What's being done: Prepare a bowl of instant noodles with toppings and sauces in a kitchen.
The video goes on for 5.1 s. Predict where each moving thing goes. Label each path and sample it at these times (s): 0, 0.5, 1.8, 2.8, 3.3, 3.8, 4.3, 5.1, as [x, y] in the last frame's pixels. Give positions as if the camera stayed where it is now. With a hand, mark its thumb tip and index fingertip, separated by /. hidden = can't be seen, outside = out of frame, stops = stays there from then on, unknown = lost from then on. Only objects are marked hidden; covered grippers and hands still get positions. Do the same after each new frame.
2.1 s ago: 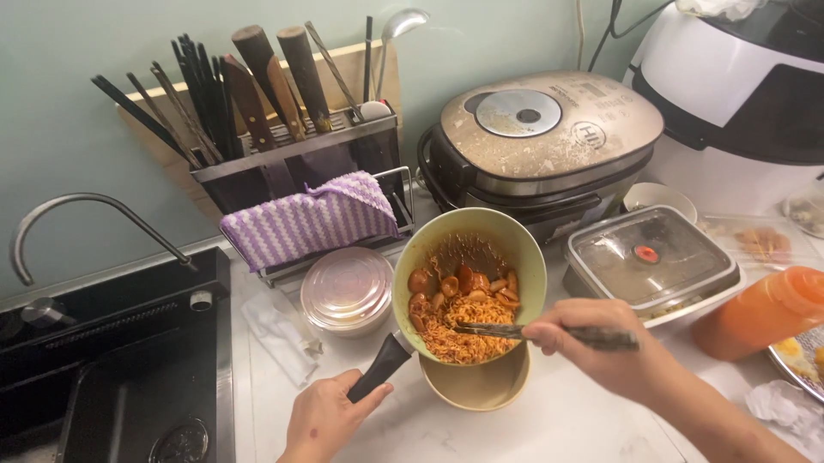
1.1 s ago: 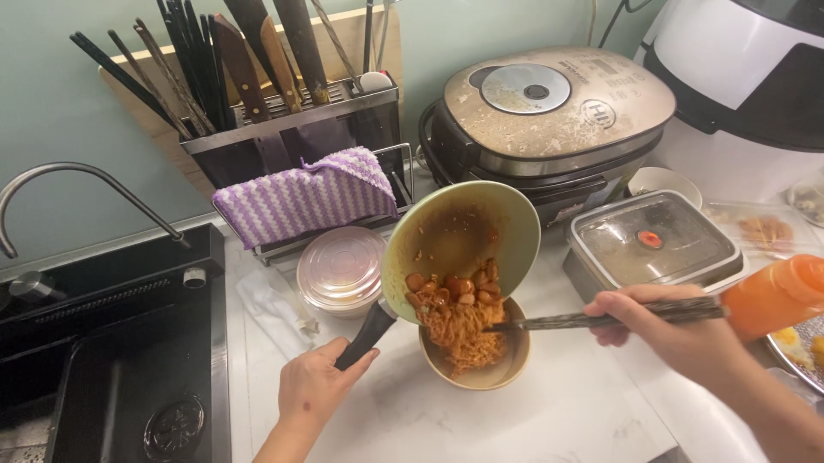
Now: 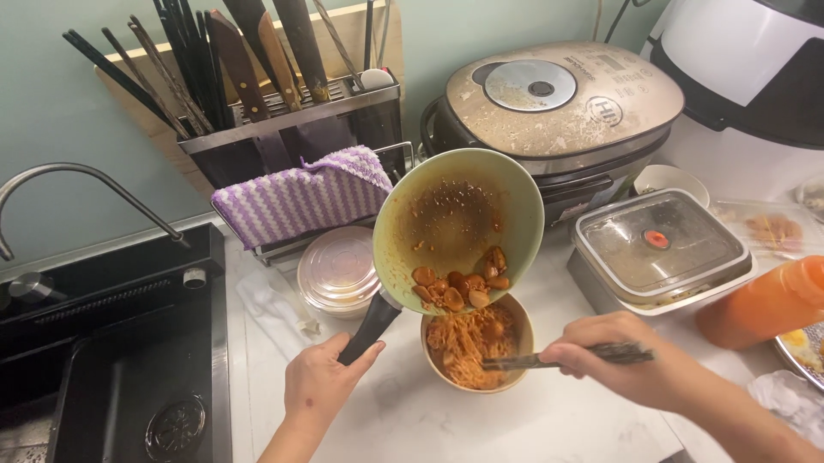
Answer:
green pan with black handle: [458, 233] [461, 233] [453, 231] [456, 233] [477, 256] [477, 271] [489, 263] [479, 248]
pair of dark chopsticks: [566, 359] [569, 331] [593, 330] [559, 360] [538, 321] [579, 333] [591, 346] [579, 357]
pile of sausage slices: [461, 286] [464, 286] [457, 286] [460, 286] [470, 303] [464, 318] [453, 322] [464, 317]
left hand: [380, 347]/[347, 365] [383, 348]/[351, 365] [379, 346]/[347, 365] [381, 346]/[348, 365] [386, 360]/[356, 369] [367, 348]/[340, 356] [368, 334]/[346, 336] [362, 331]/[337, 335]
right hand: [556, 347]/[543, 351] [549, 329]/[543, 335] [585, 328]/[573, 326] [561, 354]/[554, 359] [543, 337]/[537, 323] [577, 344]/[573, 336] [593, 352]/[588, 345] [581, 356]/[577, 355]

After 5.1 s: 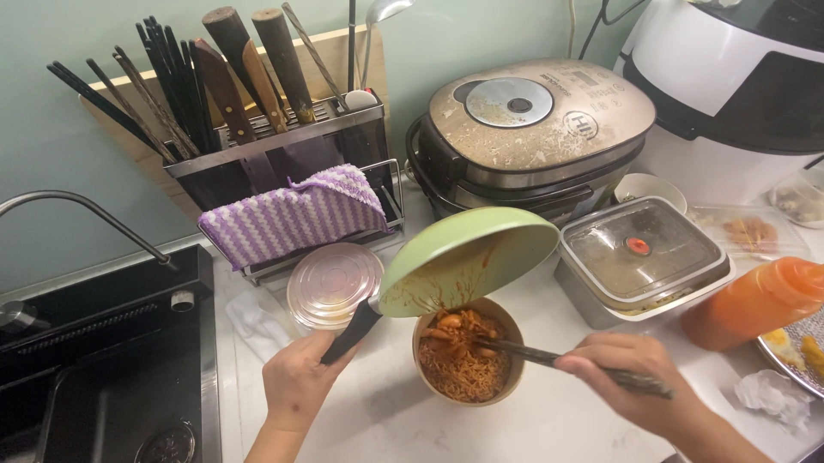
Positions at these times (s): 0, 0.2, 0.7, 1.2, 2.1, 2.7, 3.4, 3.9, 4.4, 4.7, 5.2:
green pan with black handle: [467, 260] [468, 261] [467, 257] [461, 251] [455, 246] [443, 239] [476, 224] outside outside stops
pair of dark chopsticks: [569, 364] [567, 351] [579, 342] [567, 331] [587, 349] [576, 340] [747, 290] outside outside outside outside
left hand: [354, 347]/[329, 353] [361, 350]/[330, 362] [366, 353]/[332, 368] [365, 351]/[335, 365] [372, 360]/[346, 368] [371, 361]/[347, 377] [384, 370]/[359, 376] outside outside outside [757, 377]/[734, 368]
right hand: [571, 363]/[567, 363] [568, 355]/[562, 352] [575, 340]/[571, 337] [571, 325]/[561, 331] [595, 335]/[584, 346] [580, 332]/[571, 333] [784, 277]/[743, 288] unknown

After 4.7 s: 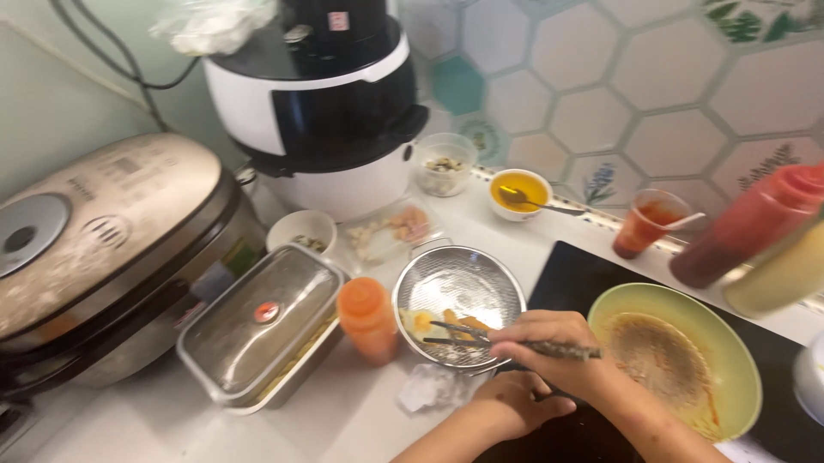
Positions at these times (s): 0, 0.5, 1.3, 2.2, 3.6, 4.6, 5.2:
pair of dark chopsticks: [512, 342] [507, 345] outside outside outside outside outside
fried egg: [421, 322] [422, 322] outside outside outside outside outside
left hand: [567, 412]/[541, 409] [419, 376]/[413, 371] outside/[97, 459] outside outside outside outside
right hand: [505, 343]/[499, 332] [488, 339]/[493, 345] outside outside outside [177, 441]/outside [171, 437]/outside

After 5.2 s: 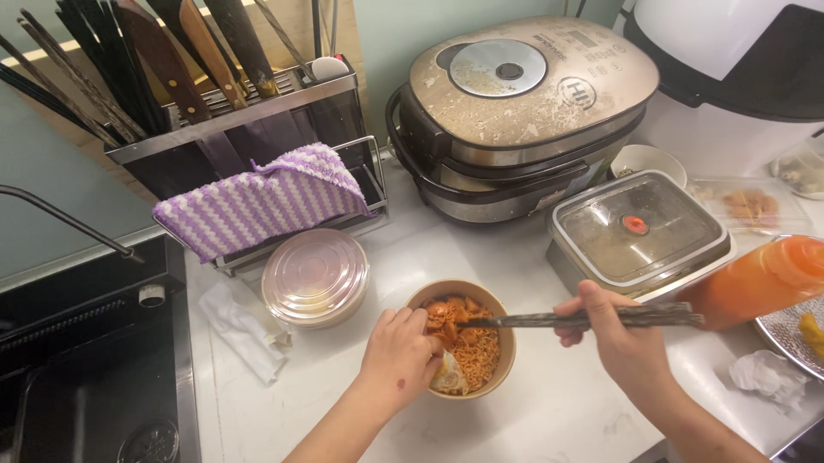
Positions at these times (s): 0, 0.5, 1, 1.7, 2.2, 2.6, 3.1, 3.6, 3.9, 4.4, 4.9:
pair of dark chopsticks: [579, 319] [710, 323] outside outside outside [623, 301] [603, 305] [596, 313] [591, 301] [577, 302] [565, 319]
golden fried stick: [811, 333] outside outside outside [495, 346] [476, 363] stops
golden fried stick: outside outside outside outside [694, 302] [480, 329] [480, 344] [482, 345] stops
left hand: [436, 362]/[437, 356] [550, 310]/[549, 299] [815, 350]/outside [811, 366]/[816, 336] [479, 358]/[465, 346] [459, 372]/[450, 355] [450, 365]/[447, 355] [455, 372]/[448, 360] stops
right hand: [588, 288]/[560, 312] [724, 293]/[663, 312] outside outside unknown

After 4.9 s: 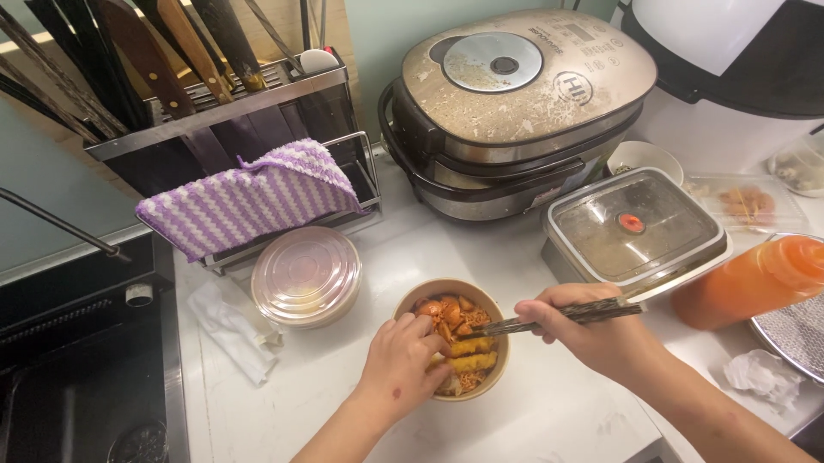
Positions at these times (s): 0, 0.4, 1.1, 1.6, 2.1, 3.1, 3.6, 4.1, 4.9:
pair of dark chopsticks: [554, 320] [599, 306] outside outside outside hidden hidden hidden hidden
golden fried stick: [469, 363] [499, 358] stops
red squeeze bottle: outside outside outside outside outside outside [538, 220] [523, 235] [561, 192]
left hand: [446, 371]/[443, 356] [397, 326]/[386, 308] [536, 329]/[516, 292] outside outside [726, 211]/[743, 219] [489, 338]/[461, 241] [496, 337]/[495, 271] [544, 298]/[536, 240]
right hand: [518, 309]/[528, 320] [576, 290]/[564, 301] outside outside outside unknown

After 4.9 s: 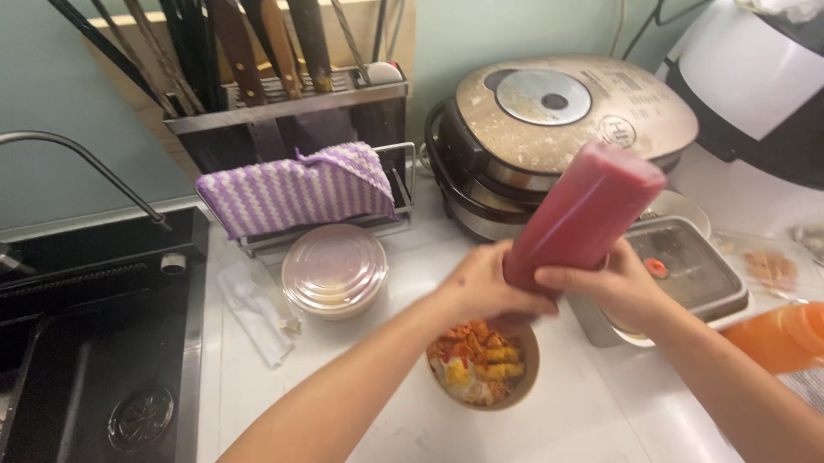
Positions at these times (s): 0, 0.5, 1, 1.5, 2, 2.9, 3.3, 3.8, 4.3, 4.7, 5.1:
red squeeze bottle: [579, 225] [608, 229] [601, 236] [596, 226] [575, 221] [542, 227] [434, 225] [423, 221] [443, 218] stops
orange squeeze bottle: [776, 340] [776, 340] [776, 340] [776, 340] [776, 340] [776, 340] [776, 340] [772, 347] [742, 307] [529, 268] [551, 233]
left hand: [552, 320]/[550, 266] [576, 321]/[569, 272] [583, 329]/[578, 272] [559, 318]/[555, 264] [542, 308]/[538, 257] [514, 297]/[490, 204] [461, 233]/[428, 182] [446, 250]/[389, 233] [529, 261]/[525, 246] [515, 344]/[513, 271] [481, 302]/[477, 251]
right hand: [547, 279]/[544, 243] [572, 285]/[568, 247] [574, 292]/[572, 250] [556, 281]/[555, 242] [540, 273]/[541, 235] [616, 207]/[557, 207] [703, 328]/[679, 301] [801, 354]/[740, 328] [763, 316]/[727, 279] [507, 307]/[518, 252] [527, 269]/[534, 228]

